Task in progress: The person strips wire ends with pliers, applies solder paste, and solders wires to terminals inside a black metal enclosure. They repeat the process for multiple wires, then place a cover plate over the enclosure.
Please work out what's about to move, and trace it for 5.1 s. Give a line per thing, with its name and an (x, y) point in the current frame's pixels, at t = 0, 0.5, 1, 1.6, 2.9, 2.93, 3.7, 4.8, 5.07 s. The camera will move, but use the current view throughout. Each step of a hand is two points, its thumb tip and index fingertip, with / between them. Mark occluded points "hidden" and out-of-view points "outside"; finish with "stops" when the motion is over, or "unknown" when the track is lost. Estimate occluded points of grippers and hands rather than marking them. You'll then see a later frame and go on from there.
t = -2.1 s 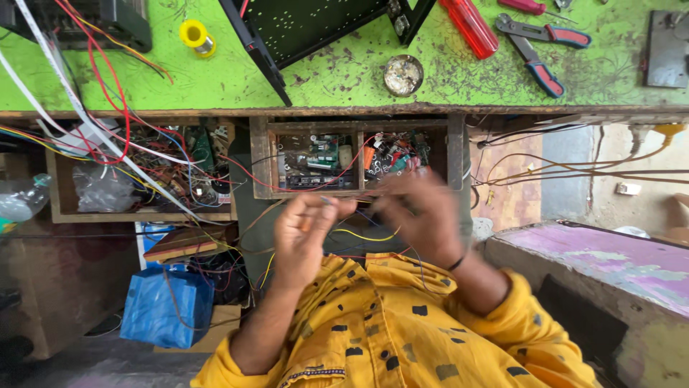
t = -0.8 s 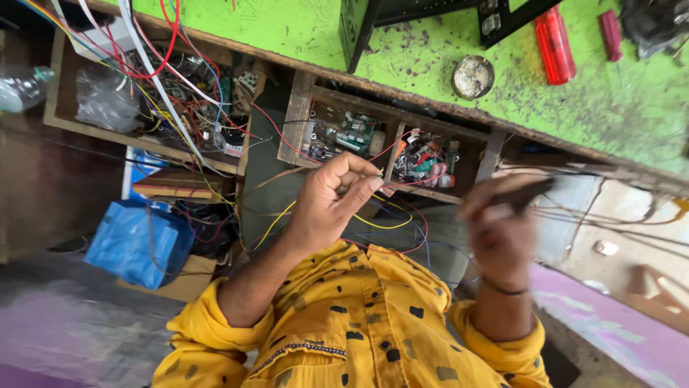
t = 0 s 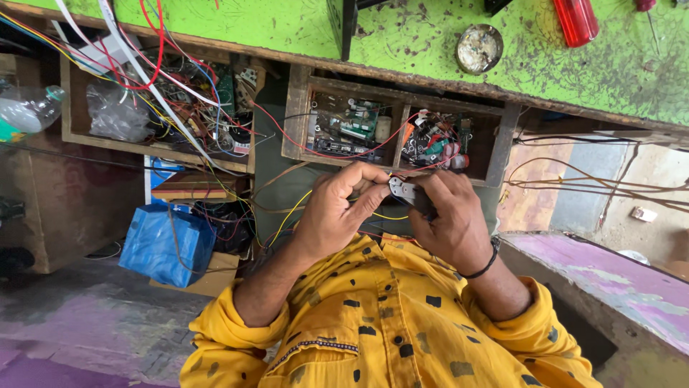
bundle of thin colored wires: (377, 185) (376, 188) (380, 181) (368, 175) (372, 185) (373, 185) (374, 186) (370, 182) (369, 181)
wire stripper pliers with red and black grips: (412, 194) (409, 199) (431, 181) (421, 192) (409, 194) (409, 195) (406, 199) stops
left hand: (386, 190)/(384, 183) (386, 194)/(380, 186) (379, 182)/(379, 185) (373, 178)/(375, 167) (383, 187)/(381, 181) (383, 188)/(381, 181) (386, 188)/(384, 180) (378, 186)/(380, 187) (378, 185)/(383, 185)
right hand: (414, 210)/(413, 177) (412, 213)/(418, 201) (409, 193)/(404, 185) (403, 196)/(404, 178) (403, 206)/(405, 174) (403, 207)/(404, 174) (404, 212)/(404, 192) (403, 213)/(400, 178) (401, 215)/(398, 181)

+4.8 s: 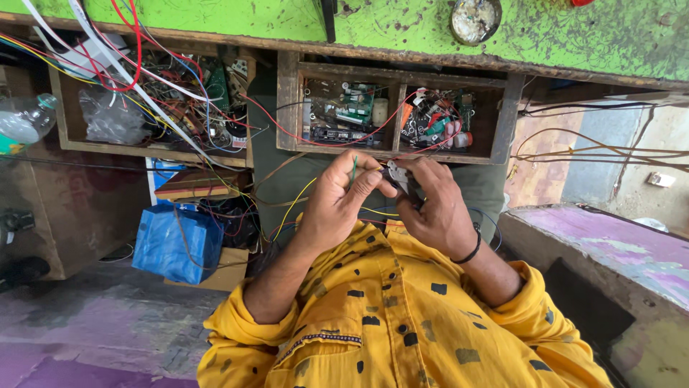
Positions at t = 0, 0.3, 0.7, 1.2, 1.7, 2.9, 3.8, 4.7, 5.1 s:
bundle of thin colored wires: (368, 168) (367, 167) (369, 167) (370, 166) (364, 164) (404, 116) (396, 134) (385, 146) (378, 148)
wire stripper pliers with red and black grips: (405, 182) (402, 183) (401, 183) (404, 182) (401, 185) outside outside (423, 182) (417, 179)
left hand: (377, 172)/(379, 173) (377, 171)/(382, 171) (380, 170)/(384, 169) (382, 170)/(384, 171) (381, 164)/(387, 169) (401, 132)/(409, 133) (399, 142)/(403, 141) (403, 151)/(405, 151) (399, 156)/(399, 152)
right hand: (405, 198)/(399, 162) (404, 200)/(398, 166) (402, 199)/(395, 163) (406, 198)/(414, 186) (401, 205)/(399, 196) (451, 28)/outside outside (410, 192)/(421, 154) (407, 193)/(414, 155)

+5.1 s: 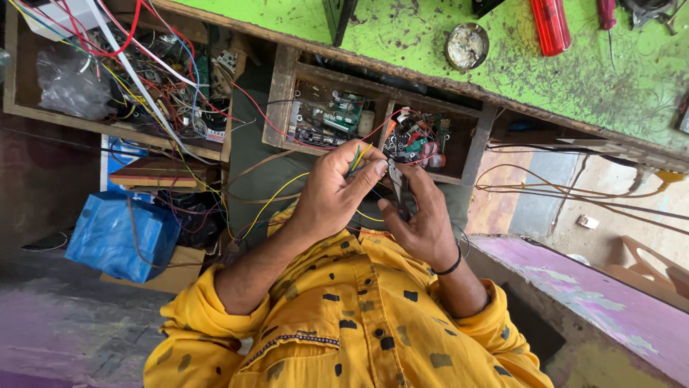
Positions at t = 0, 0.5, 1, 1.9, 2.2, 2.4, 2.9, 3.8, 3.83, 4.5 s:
bundle of thin colored wires: (363, 155) (362, 155) (359, 157) (373, 147) (372, 141) (371, 136) (373, 150) (371, 160) stops
wire stripper pliers with red and black grips: (398, 189) (399, 189) (398, 189) (625, 65) (626, 72) stops
round solder paste tin: (467, 46) (467, 46) (467, 46) (467, 46) (467, 46) (467, 50) (397, 163) (403, 150) (401, 150) (396, 160)
left hand: (382, 165)/(382, 162) (382, 164)/(381, 164) (381, 165)/(378, 166) (370, 159)/(386, 141) (369, 152)/(374, 141) (367, 146)/(374, 142) (370, 159)/(366, 161) (366, 171)/(363, 182) stops
right hand: (384, 202)/(395, 167) (387, 202)/(397, 189) (395, 202)/(397, 191) (605, 80)/(651, 55) (506, 73)/(537, 57) (452, 68)/(503, 28) (381, 186)/(418, 135) (387, 175)/(421, 127) (387, 175)/(420, 127) (385, 180)/(415, 137)

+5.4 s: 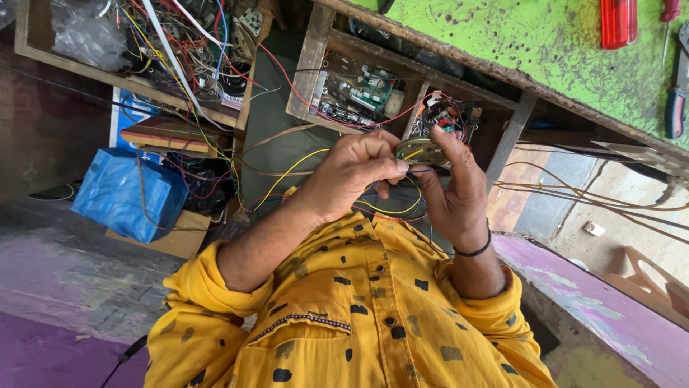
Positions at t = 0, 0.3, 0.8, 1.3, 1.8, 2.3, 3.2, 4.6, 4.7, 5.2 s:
bundle of thin colored wires: (407, 158) (402, 153) (393, 149) (390, 151) (411, 157) (330, 258) (447, 50) outside outside outside
round solder paste tin: (423, 154) (431, 143) (436, 144) (497, 126) (648, 63) stops
yellow solder wire spool: outside outside outside outside outside outside (578, 74) (598, 36) stops
left hand: (401, 164)/(392, 182) (398, 163)/(392, 175) (384, 164)/(381, 148) (378, 162)/(377, 148) (397, 165)/(398, 153) (326, 253)/(328, 239) (501, 43)/(499, 33) outside outside outside
right hand: (416, 169)/(439, 130) (415, 169)/(454, 116) (421, 169)/(450, 118) (487, 147)/(505, 112) (596, 80)/(646, 65) outside (586, 96)/(572, 53) outside outside outside

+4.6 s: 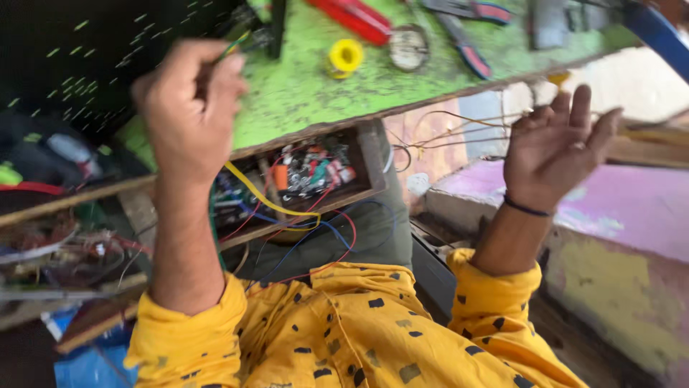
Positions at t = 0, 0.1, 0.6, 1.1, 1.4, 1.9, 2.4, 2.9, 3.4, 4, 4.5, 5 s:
bundle of thin colored wires: (230, 50) (225, 42) (231, 47) (236, 48) (236, 48) (241, 46) (252, 38) (254, 39) stops
blue soldering iron: (659, 37) (659, 37) (588, 92) (495, 166) (491, 160) (494, 157) (457, 178) (381, 143) (366, 130) (378, 146) (359, 132) (371, 146)
left hand: (234, 58)/(229, 59) (228, 53)/(225, 56) (247, 49)/(237, 43) (243, 57)/(232, 23) (245, 58)/(236, 31) (249, 55)/(241, 27) (268, 44)/(244, 13) stops
right hand: (631, 115)/(594, 96) (637, 119)/(623, 86) (679, 173)/(685, 166) (533, 178)/(545, 157) (530, 175)/(543, 155) (534, 168)/(549, 145) (514, 235)/(534, 161) (411, 177)/(444, 124) (387, 165)/(418, 108) (405, 177)/(439, 123) (378, 166)/(412, 108) (394, 178)/(426, 119)

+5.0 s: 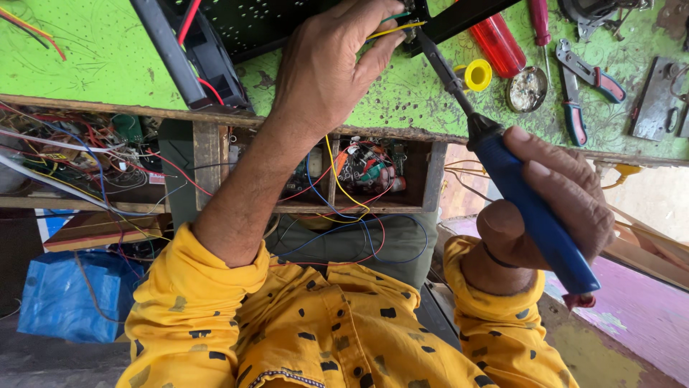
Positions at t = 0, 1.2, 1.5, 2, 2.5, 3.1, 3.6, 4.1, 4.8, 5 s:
bundle of thin colored wires: (392, 29) (395, 22) (389, 24) (402, 30) (396, 34) (395, 33) (398, 29) (405, 25) (411, 23) (411, 23)
blue soldering iron: (507, 176) (608, 213) (584, 223) (621, 227) (584, 230) (561, 224) (588, 244) (597, 182) (549, 88) (548, 86)
left hand: (399, 39)/(395, 2) (398, 30)/(393, 10) (394, 30)/(390, 10) (394, 31)/(402, 11) (384, 38)/(394, 16) (387, 38)/(391, 12) (395, 36)/(393, 16) (401, 39)/(398, 16) (397, 30)/(396, 12) (397, 30)/(396, 12)
right hand: (496, 211)/(542, 167) (637, 281)/(684, 230) (606, 284)/(651, 239) (672, 282)/(667, 237) (608, 271)/(627, 235) (582, 256)/(602, 228) (636, 287)/(651, 246) (639, 227)/(651, 206) (529, 83)/(579, 47) (514, 82)/(570, 42)

